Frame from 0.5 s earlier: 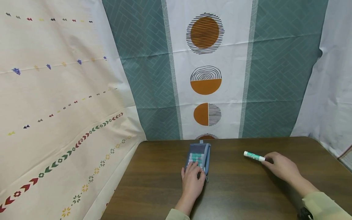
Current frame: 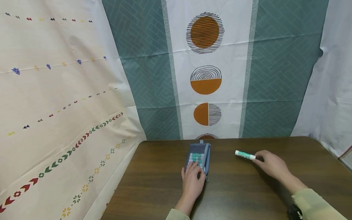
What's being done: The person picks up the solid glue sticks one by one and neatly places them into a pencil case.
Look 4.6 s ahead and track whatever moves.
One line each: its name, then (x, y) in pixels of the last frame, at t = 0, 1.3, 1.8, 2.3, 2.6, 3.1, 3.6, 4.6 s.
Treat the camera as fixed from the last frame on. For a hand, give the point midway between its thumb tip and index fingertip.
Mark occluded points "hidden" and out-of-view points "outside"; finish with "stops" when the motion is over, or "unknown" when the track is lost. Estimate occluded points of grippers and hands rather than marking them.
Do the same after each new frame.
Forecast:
white and green glue stick: (245, 155) (222, 154) (217, 153) (211, 151) (209, 152) (205, 151) (202, 151) (199, 151)
right hand: (254, 161) (229, 158) (223, 156) (218, 155) (215, 155) (211, 154) (209, 153) (207, 152)

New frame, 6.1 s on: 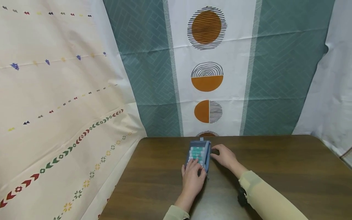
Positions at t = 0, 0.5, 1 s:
right hand: (210, 152) (217, 153) (223, 157)

